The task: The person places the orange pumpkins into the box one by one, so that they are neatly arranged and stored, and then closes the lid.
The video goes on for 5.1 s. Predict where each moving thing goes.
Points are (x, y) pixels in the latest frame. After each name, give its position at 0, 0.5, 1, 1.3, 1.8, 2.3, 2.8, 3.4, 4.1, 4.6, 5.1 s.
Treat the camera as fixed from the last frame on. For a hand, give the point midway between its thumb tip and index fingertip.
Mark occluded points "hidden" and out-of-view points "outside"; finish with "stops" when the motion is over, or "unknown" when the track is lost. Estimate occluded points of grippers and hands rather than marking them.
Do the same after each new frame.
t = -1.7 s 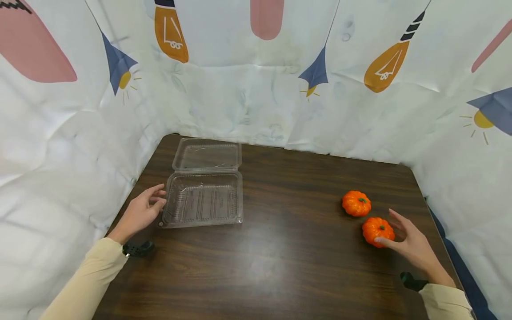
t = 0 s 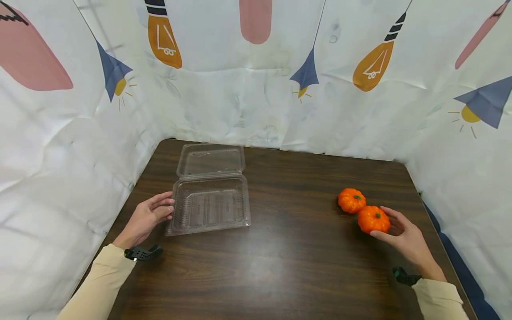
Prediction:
clear plastic clamshell box: (210, 190) (219, 192) (231, 194) (238, 195) (248, 196) (259, 197) (268, 197) (274, 198) (282, 197) stops
small orange pumpkin: (373, 220) (368, 213) (359, 206) (353, 202) (341, 198) (330, 196) (315, 195) (297, 196) (282, 203) (277, 209) (274, 213)
left hand: (161, 201) (170, 204) (182, 205) (190, 204) (201, 204) (212, 206) (222, 206) (229, 208) (238, 208) stops
right hand: (372, 221) (367, 213) (357, 206) (350, 203) (339, 198) (327, 196) (312, 196) (292, 197) (276, 203) (269, 209) (266, 213)

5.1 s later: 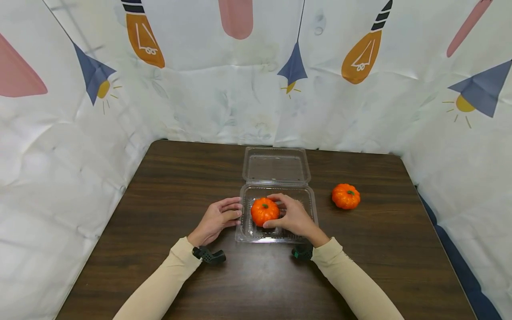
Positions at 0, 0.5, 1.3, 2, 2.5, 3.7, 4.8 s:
right hand: (257, 213) (255, 215) (260, 212) (278, 202) (298, 192) (343, 186) (350, 195)

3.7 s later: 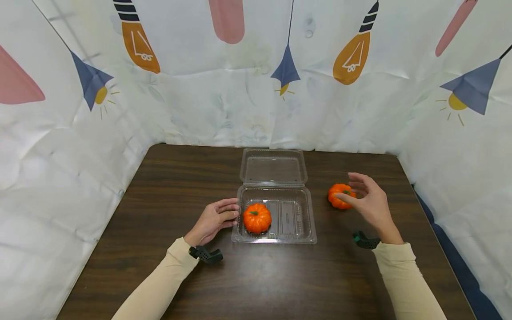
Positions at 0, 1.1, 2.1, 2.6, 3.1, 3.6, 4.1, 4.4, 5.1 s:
small orange pumpkin: (342, 196) (342, 196) (342, 196) (342, 196) (341, 195) (337, 192) (331, 191) (325, 192) (309, 197)
right hand: (338, 186) (346, 194) (341, 195) (340, 196) (339, 195) (335, 193) (329, 192) (322, 194) (306, 200)

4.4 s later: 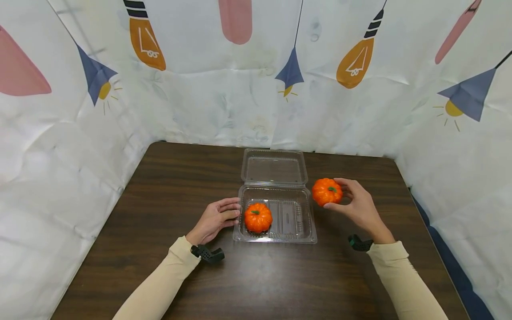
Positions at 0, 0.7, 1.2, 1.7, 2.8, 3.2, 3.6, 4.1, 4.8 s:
small orange pumpkin: (327, 192) (313, 197) (302, 204) (294, 210) (286, 216) (286, 218) (285, 220) stops
right hand: (324, 194) (308, 200) (298, 208) (289, 213) (280, 219) (280, 219) (278, 221) (279, 218) (286, 212)

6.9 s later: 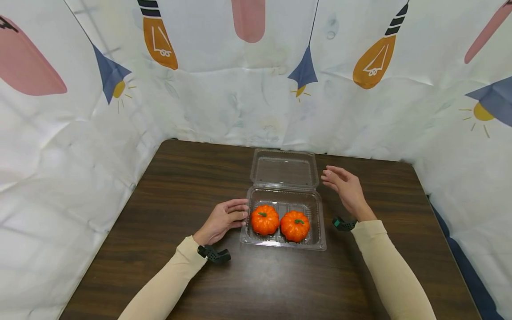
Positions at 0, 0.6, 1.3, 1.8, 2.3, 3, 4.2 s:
right hand: (321, 170) (319, 168) (313, 168) (310, 169) (312, 167) (314, 163) (318, 162)

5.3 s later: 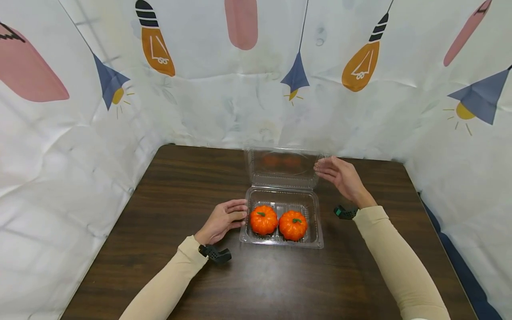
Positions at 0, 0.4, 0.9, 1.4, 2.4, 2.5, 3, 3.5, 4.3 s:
clear plastic clamshell box: (282, 199) (283, 201) (283, 202) (284, 206) (283, 209) (283, 209) (283, 211) stops
left hand: (238, 209) (238, 209) (238, 209) (239, 208) (238, 209) (238, 208) (238, 208) (238, 207) (235, 222)
right hand: (318, 161) (316, 160) (312, 168) (307, 180) (304, 197) (304, 198) (304, 205) (302, 213) (303, 220)

